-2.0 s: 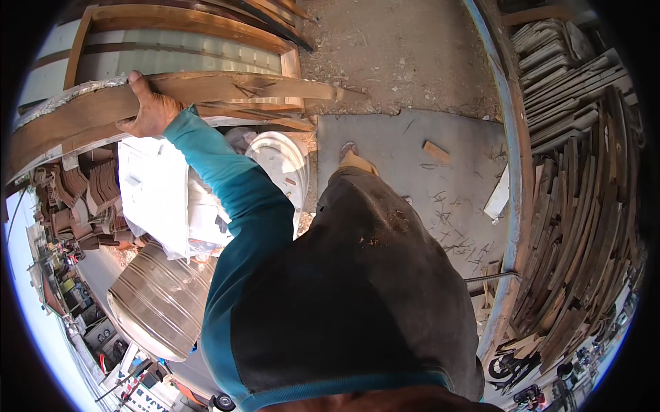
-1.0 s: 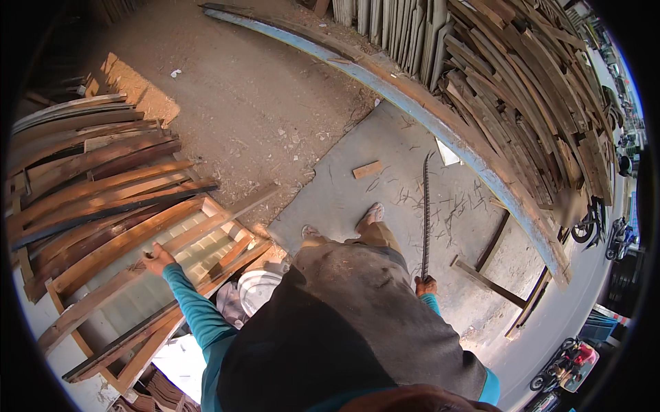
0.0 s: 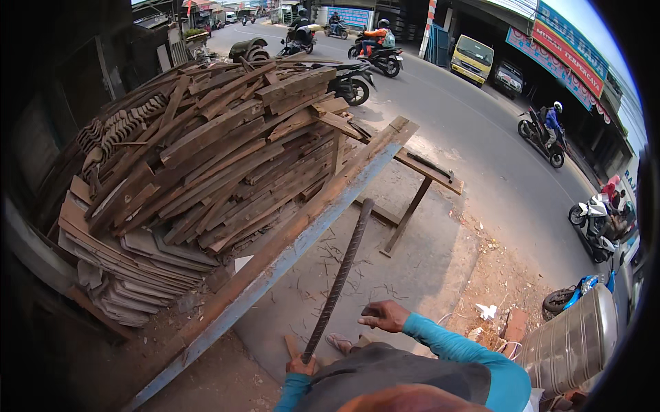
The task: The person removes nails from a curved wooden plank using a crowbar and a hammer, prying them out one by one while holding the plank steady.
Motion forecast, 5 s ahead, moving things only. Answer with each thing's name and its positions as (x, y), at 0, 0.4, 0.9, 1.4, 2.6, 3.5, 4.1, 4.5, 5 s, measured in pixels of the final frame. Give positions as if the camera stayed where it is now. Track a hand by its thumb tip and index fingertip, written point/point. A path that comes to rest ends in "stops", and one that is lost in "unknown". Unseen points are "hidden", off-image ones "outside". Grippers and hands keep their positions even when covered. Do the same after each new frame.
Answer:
ribbed steel crowbar: (337, 286) (306, 309) (283, 320) (268, 295) (191, 273) (217, 279) (146, 279) (173, 286) (160, 281)
left hand: (315, 355)/(307, 355) (297, 375)/(287, 373) (280, 373)/(270, 372) (270, 363)/(261, 363) (221, 292)/(212, 285) (226, 297)/(220, 290) (185, 295)/(180, 296) (198, 300)/(190, 295) (193, 288)/(185, 289)
right hand: (362, 321)/(366, 313) (357, 374)/(387, 244) unknown

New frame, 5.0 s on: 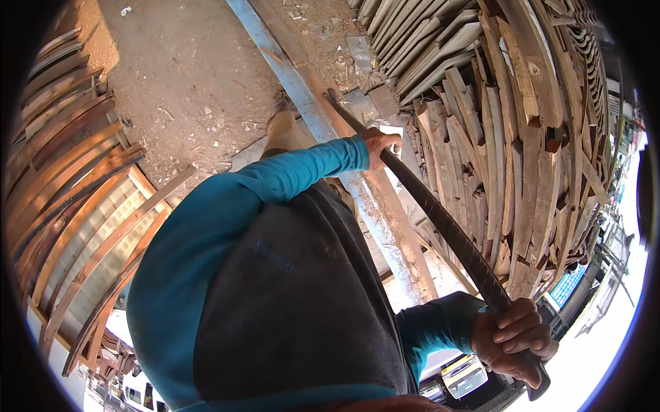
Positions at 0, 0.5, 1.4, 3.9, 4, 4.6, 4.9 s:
ribbed steel crowbar: (425, 198) (379, 89) (371, 154) (379, 276) (385, 285) (364, 349) (354, 378)
left hand: (393, 166)/(396, 150) (369, 92)/(366, 79) (301, 64)/(291, 57) (339, 140)/(337, 144) (344, 151)/(342, 155) (394, 215)/(385, 207) (403, 208)/(406, 191)
right hand: (533, 382)/(530, 345) (609, 238)/(565, 183) (508, 295)/(497, 294) (443, 389)/(451, 354) (442, 403)/(457, 366) outside outside/(356, 406)

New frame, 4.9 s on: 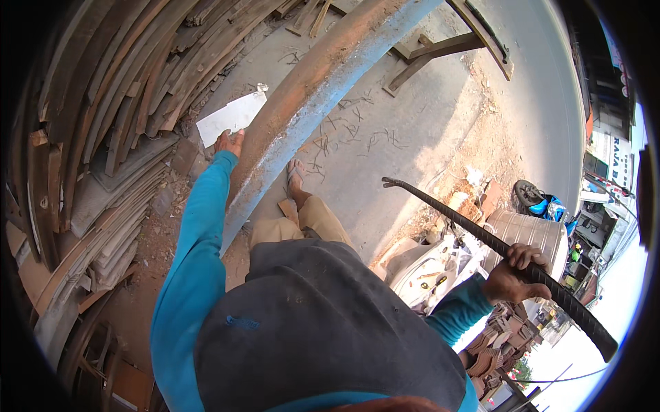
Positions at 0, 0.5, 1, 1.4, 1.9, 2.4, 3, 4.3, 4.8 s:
ribbed steel crowbar: (485, 237) (432, 220) (430, 162) (437, 119) (451, 88) (458, 60) (428, 16) (523, 48) (515, 31)
left hand: (241, 130)/(226, 129) (249, 133)/(244, 140) (242, 146)/(238, 157) (251, 125)/(238, 138) (300, 46)/(287, 67) (337, 9)/(319, 22) (387, 81)/(362, 68) (411, 51)/(393, 59) (409, 48)/(394, 48)
right hand: (547, 302)/(537, 257) (459, 212)/(438, 206) (463, 144)/(440, 150) (465, 97)/(447, 107) (448, 74)/(443, 85) (453, 49)/(449, 57) (429, 17)/(419, 22) unknown

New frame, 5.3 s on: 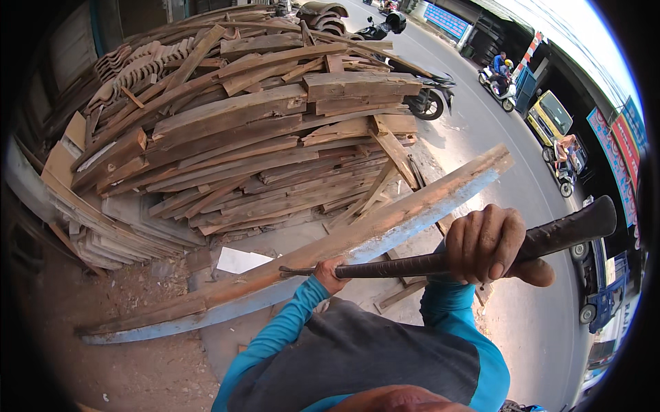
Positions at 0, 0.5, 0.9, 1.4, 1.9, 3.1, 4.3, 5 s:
ribbed steel crowbar: (397, 268) (341, 259) (339, 246) (255, 254) (208, 240) (228, 267) (234, 273) (197, 259)
left hand: (352, 275)/(344, 270) (342, 261)/(332, 257) (337, 256)/(329, 252) (278, 256)/(273, 265) (208, 271)/(205, 277) (232, 276)/(226, 277) (241, 281)/(234, 282) (231, 272)/(227, 270)
right hand: (552, 273)/(498, 267) (532, 230)/(484, 208) (489, 140)/(452, 142) (250, 74)/(192, 132) unknown

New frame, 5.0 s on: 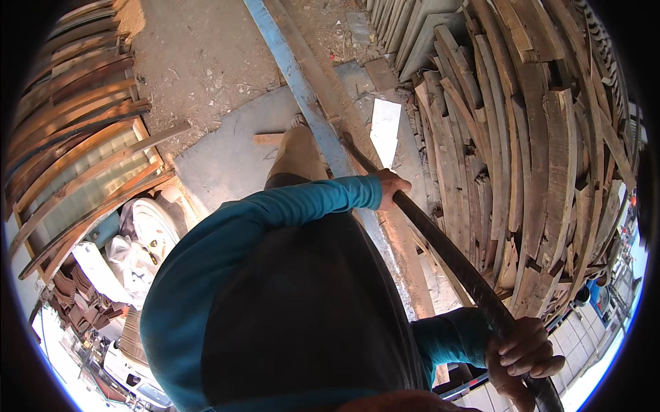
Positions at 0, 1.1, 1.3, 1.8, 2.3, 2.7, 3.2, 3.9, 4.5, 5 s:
ribbed steel crowbar: (433, 235) (298, 147) (279, 161) (253, 149) (275, 162) (297, 174) (295, 174) (243, 141) (220, 143) (241, 146)
left hand: (397, 200)/(400, 192) (305, 106)/(305, 97) (295, 99)/(298, 84) (292, 83)/(292, 94) (284, 129)/(280, 130) (295, 78)/(321, 75) (289, 79)/(316, 78) (298, 78)/(326, 81) (302, 77)/(333, 79) (303, 71)/(333, 72)
right hand: (534, 388)/(528, 369) (252, 264)/(266, 236) (220, 294)/(238, 253) (134, 221)/(169, 219) (279, 292)/(266, 278) (326, 286)/(309, 279) (327, 280)/(315, 275) (193, 314)/(175, 289) (152, 292)/(146, 265) (199, 311)/(205, 288)

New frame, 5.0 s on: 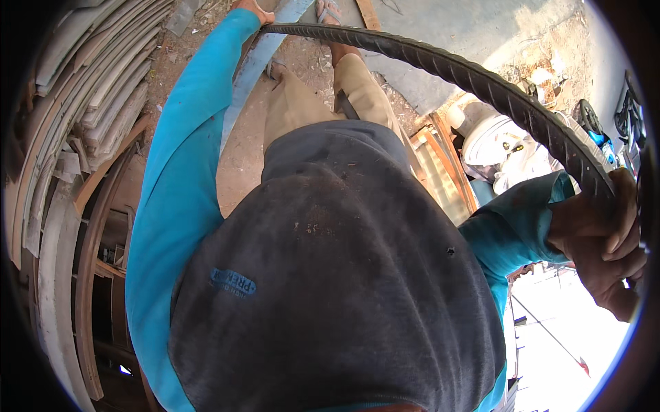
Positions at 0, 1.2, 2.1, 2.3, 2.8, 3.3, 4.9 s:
ribbed steel crowbar: (454, 70) (355, 235) (400, 14) outside outside (389, 36) (303, 34)

